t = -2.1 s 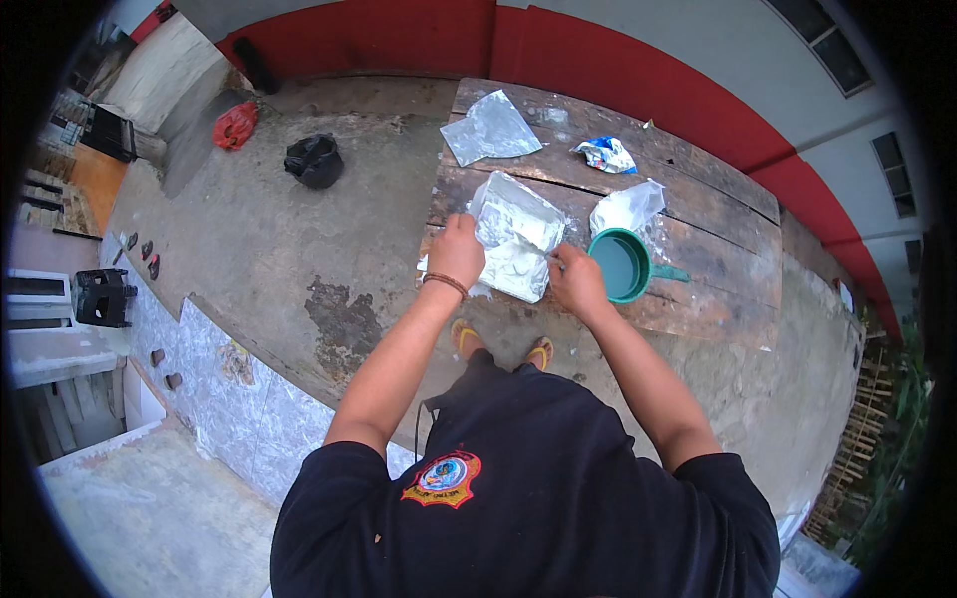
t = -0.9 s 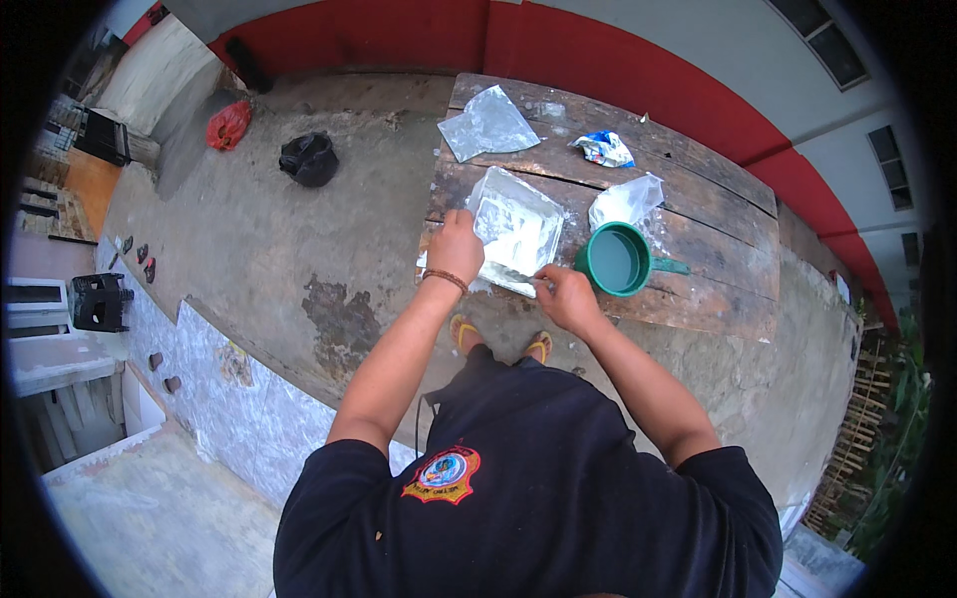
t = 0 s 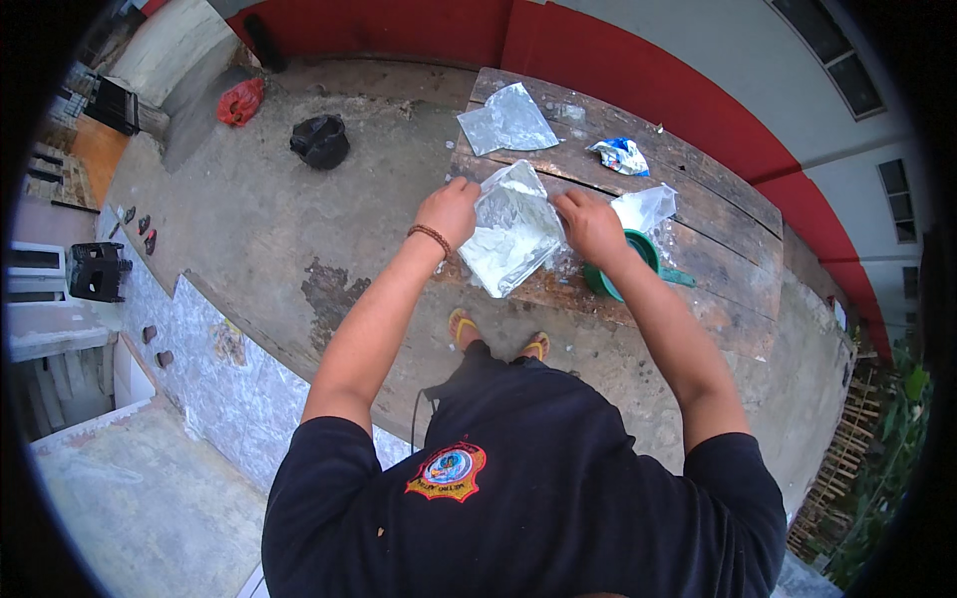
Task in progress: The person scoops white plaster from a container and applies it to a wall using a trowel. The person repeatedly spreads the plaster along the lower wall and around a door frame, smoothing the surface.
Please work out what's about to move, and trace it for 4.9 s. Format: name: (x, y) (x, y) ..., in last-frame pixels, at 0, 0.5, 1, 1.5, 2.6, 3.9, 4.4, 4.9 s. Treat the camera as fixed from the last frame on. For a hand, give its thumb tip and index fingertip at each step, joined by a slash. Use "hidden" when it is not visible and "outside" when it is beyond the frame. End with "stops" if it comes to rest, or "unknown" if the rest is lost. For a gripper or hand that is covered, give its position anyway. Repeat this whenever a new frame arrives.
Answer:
white square plastic plaster tray: (511, 229) (510, 230) (511, 229) (509, 229) (496, 229) (489, 232) (477, 230) (477, 230)
red plaster-covered scraper: (490, 206) (493, 207) (491, 207) (486, 207) (459, 209) (440, 216) (437, 223) (456, 242)
wooden-handled putty knife: (544, 199) (549, 216) (543, 248) (534, 270) (503, 266) (512, 255) (522, 250) (525, 259)
left hand: (466, 206)/(472, 198) (468, 208)/(473, 200) (468, 211)/(470, 202) (465, 214)/(466, 204) (445, 221)/(444, 210) (436, 230)/(429, 220) (415, 233)/(415, 226) (425, 251)/(436, 245)
right hand: (567, 214)/(558, 201) (572, 234)/(564, 223) (563, 269)/(558, 254) (541, 280)/(545, 274) (521, 294)/(512, 284) (523, 269)/(528, 260) (534, 270)/(535, 256) (557, 284)/(548, 267)

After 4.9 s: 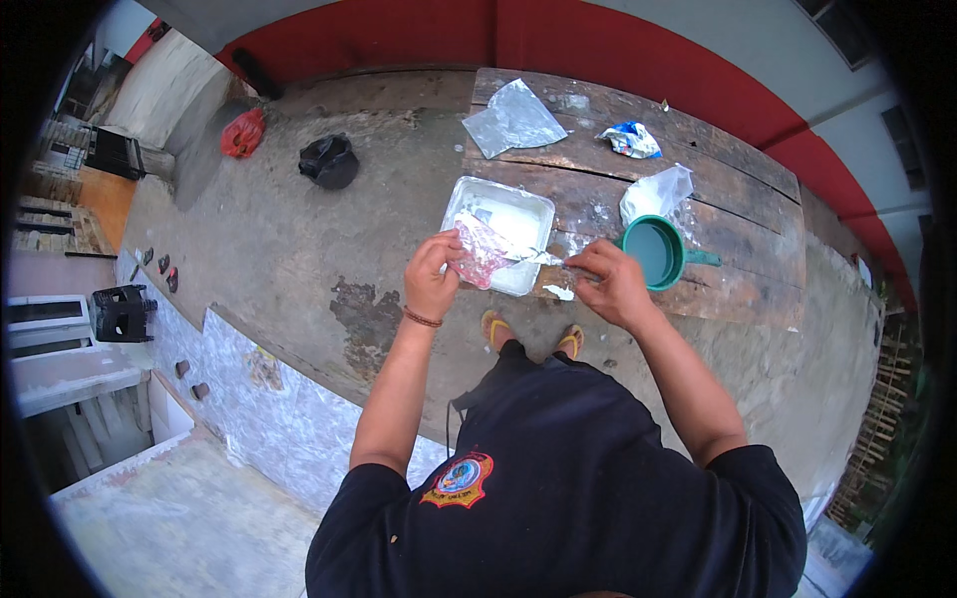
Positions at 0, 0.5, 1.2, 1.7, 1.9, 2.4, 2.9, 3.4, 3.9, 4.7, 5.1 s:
red plaster-covered scraper: (478, 250) (466, 251) (448, 225) (448, 225) (448, 224) (449, 222) (470, 222) (477, 221) (473, 224) (459, 236) (463, 265)
wooden-handled putty knife: (549, 259) (531, 234) (578, 252) (541, 250) (566, 241) (567, 246) (573, 238) (525, 273) (539, 271) (543, 235) (516, 219)
left hand: (449, 262)/(458, 255) (449, 257)/(452, 247) (445, 232)/(433, 235) (446, 235)/(436, 234) (444, 235)/(437, 237) (445, 235)/(439, 237) (458, 233)/(454, 226) (461, 238)/(459, 223) (467, 241)/(457, 235) (458, 247)/(444, 248) (468, 279)/(451, 283)
right hand: (583, 280)/(573, 264) (547, 240)/(551, 235) (594, 255)/(595, 253) (572, 265)/(561, 248) (600, 257)/(585, 241) (596, 251)/(585, 239) (575, 238)/(580, 232) (548, 291)/(539, 282) (549, 271)/(554, 268) (558, 240)/(559, 224) (546, 225)/(540, 210)

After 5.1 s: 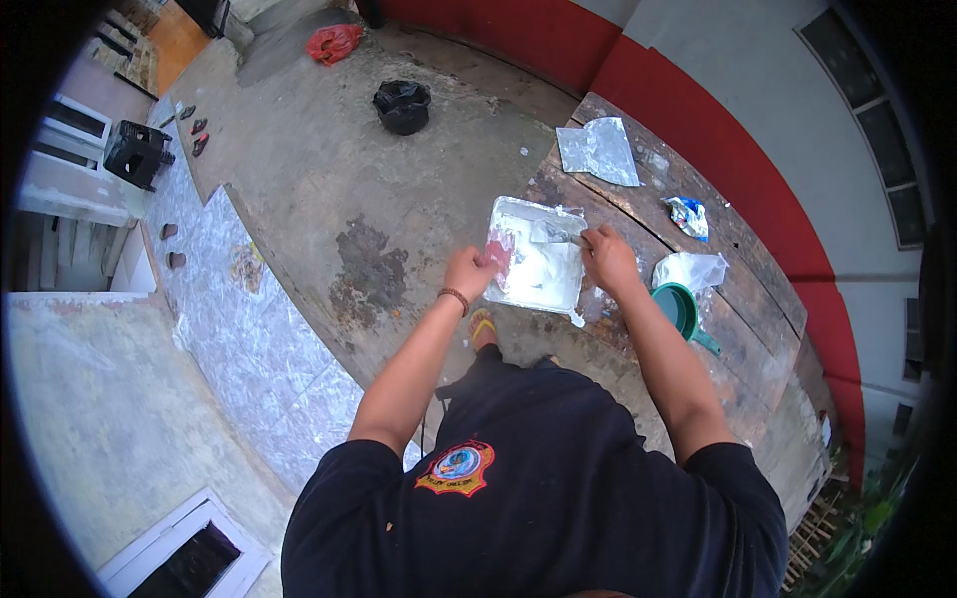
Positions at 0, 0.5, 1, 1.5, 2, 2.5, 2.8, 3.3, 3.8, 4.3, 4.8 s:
white square plastic plaster tray: (535, 256) (544, 267) (528, 326) (472, 505) (508, 578) (488, 588) (478, 593) outside outside outside outside
red plaster-covered scraper: (499, 253) (516, 289) (513, 350) (497, 551) outside outside outside outside outside outside outside
wooden-handled putty knife: (565, 235) (568, 236) (548, 286) (459, 490) (486, 579) (467, 585) (449, 591) outside outside outside outside
left hand: (498, 267)/(480, 264) (526, 317)/(494, 273) (537, 386)/(492, 357) (534, 519)/(484, 536) (561, 571)/(533, 590) (547, 583)/outside (532, 590)/outside (529, 594)/outside outside outside outside
right hand: (589, 252)/(590, 238) (591, 239)/(584, 227) (569, 278)/(564, 251) (515, 552)/(497, 545) (546, 597)/(528, 593) (540, 597)/outside outside outside outside outside outside

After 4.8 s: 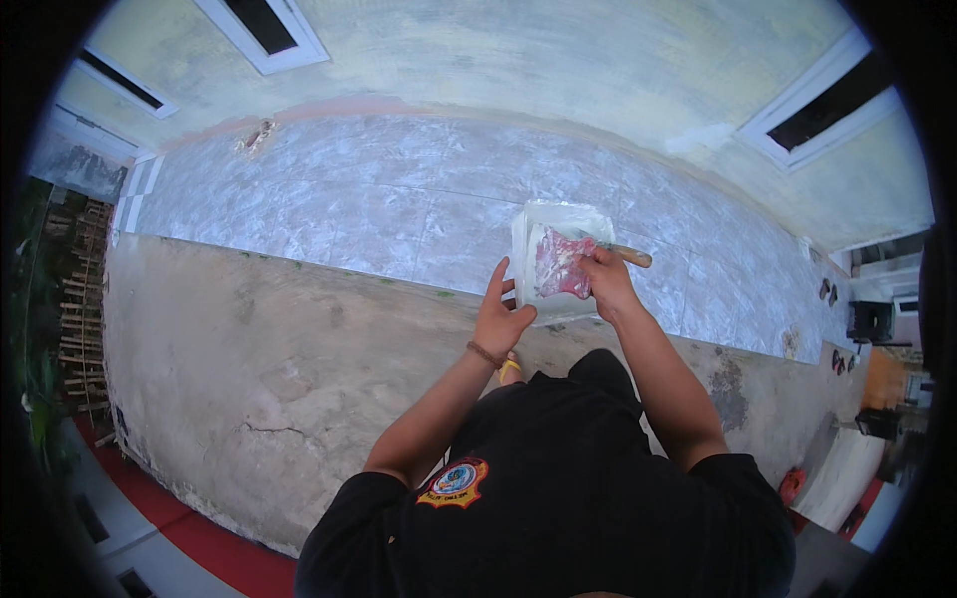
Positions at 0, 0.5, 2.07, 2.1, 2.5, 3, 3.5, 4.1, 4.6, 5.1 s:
white square plastic plaster tray: (562, 262) (482, 177) (433, 146) (433, 147) (425, 157) (416, 159) (415, 159) (411, 158) (411, 144) (411, 144)
red plaster-covered scraper: (562, 265) (487, 160) (454, 116) (457, 116) (475, 93) (466, 110) (482, 63) (484, 75) (504, 130) (516, 89)
wooden-handled putty knife: (619, 251) (543, 158) hidden hidden (444, 172) (433, 175) (432, 176) (422, 175) (415, 157) (415, 157)
left hand: (533, 312)/(504, 261) (452, 215)/(429, 184) (403, 142)/(417, 136) (404, 143)/(417, 137) (395, 151)/(409, 146) (387, 153)/(401, 146) (386, 153)/(399, 149) (388, 149)/(394, 146) (440, 65)/(460, 56) unknown
right hand: (575, 260)/(567, 256) (505, 159)/(499, 155) (460, 122)/(461, 118) (462, 122)/(464, 119) (485, 84)/(485, 86) (475, 110)/(471, 110) (486, 68)/(491, 66) (493, 74)/(493, 74) (511, 134)/(510, 133) (518, 94)/(516, 93)

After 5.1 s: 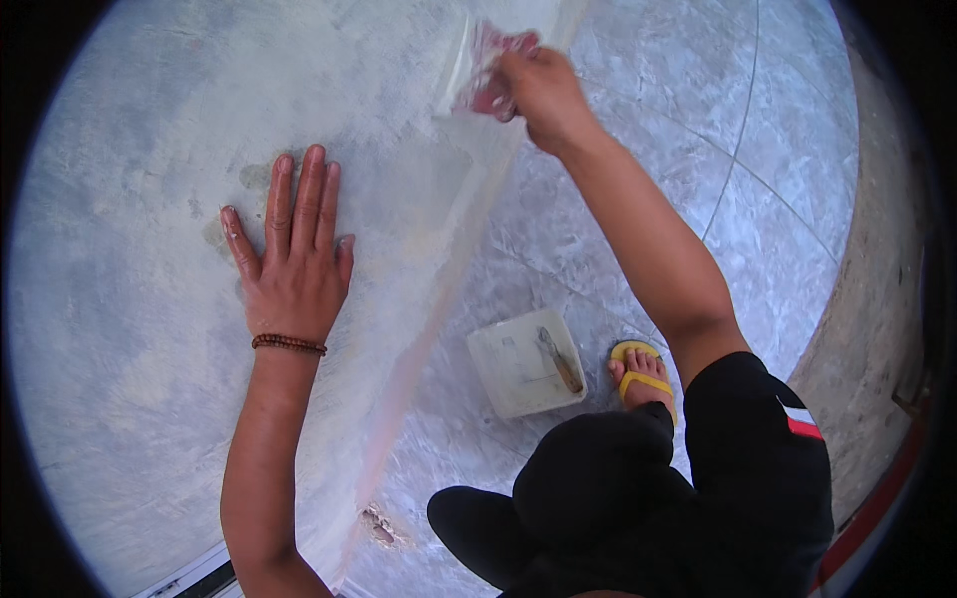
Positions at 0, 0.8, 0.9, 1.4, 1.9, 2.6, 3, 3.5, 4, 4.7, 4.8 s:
white square plastic plaster tray: (526, 363) (526, 363) (526, 363) (526, 363) (537, 351) (543, 347) (529, 358) (506, 393) (512, 385) (507, 402) (499, 409)
red plaster-covered scraper: (484, 69) (489, 237) (480, 261) (450, 241) (387, 270) (420, 134) (538, 316) (518, 348) (535, 353) (513, 408) (507, 410)
wooden-handled putty knife: (559, 360) (559, 360) (559, 360) (559, 360) (559, 360) (556, 370) (545, 383) (537, 398) (535, 391) (504, 449) (499, 458)
right hand: (504, 66)/(492, 74) (504, 226)/(495, 228) (489, 249)/(482, 253) (479, 231)/(467, 228) (396, 250)/(388, 257) (467, 123)/(437, 114) (554, 309)/(546, 307) (524, 336)/(521, 336) (540, 344)/(538, 339) (516, 402)/(515, 399) (507, 408)/(505, 405)

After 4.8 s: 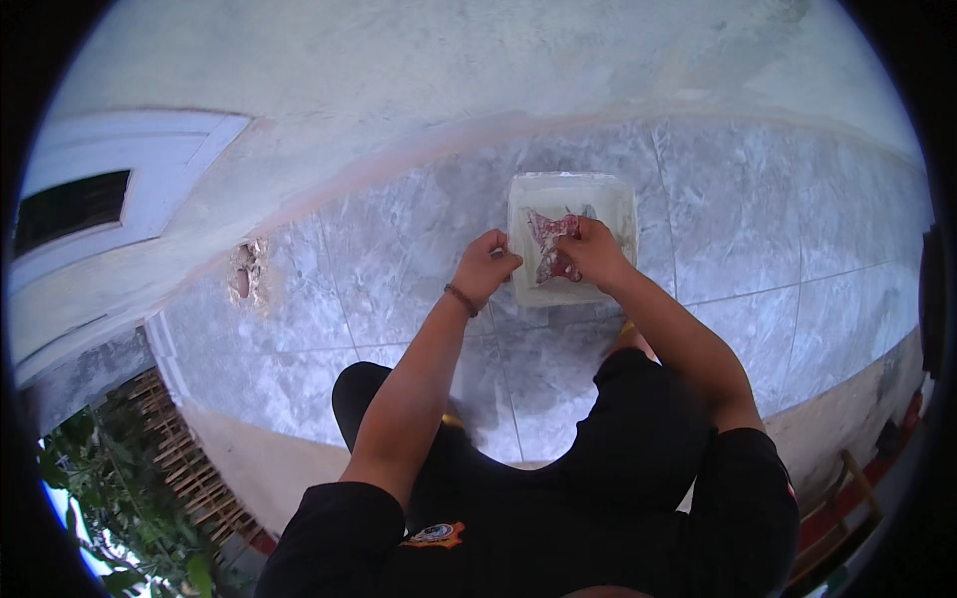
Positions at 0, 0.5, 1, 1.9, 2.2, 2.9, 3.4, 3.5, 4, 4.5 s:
white square plastic plaster tray: (573, 238) (465, 257) (406, 249) (385, 251) (387, 249) (382, 249) (378, 250) (382, 247) (381, 235) (404, 211)
red plaster-covered scraper: (550, 247) (486, 219) (436, 128) (392, 94) (335, 56) (356, 52) (381, 86) (375, 58) (475, 166) (530, 167)
wooden-handled putty knife: (544, 280) (501, 304) (413, 268) (390, 270) (390, 269) (386, 270) (380, 270) (384, 267) (388, 258) (412, 229)
left hand: (521, 262)/(515, 256) (436, 265)/(432, 257) (389, 262)/(387, 254) (372, 258)/(369, 253) (372, 256)/(370, 252) (369, 255)/(366, 250) (367, 254)/(365, 249) (370, 250)/(366, 246) (369, 244)/(369, 211) (393, 231)/(399, 200)
right hand: (556, 245)/(549, 242) (507, 221)/(501, 204) (465, 122)/(453, 119) (410, 80)/(406, 80) (339, 20)/(335, 30) (363, 26)/(360, 29) (395, 81)/(384, 77) (389, 51)/(375, 46) (494, 185)/(491, 160) (561, 188)/(545, 165)

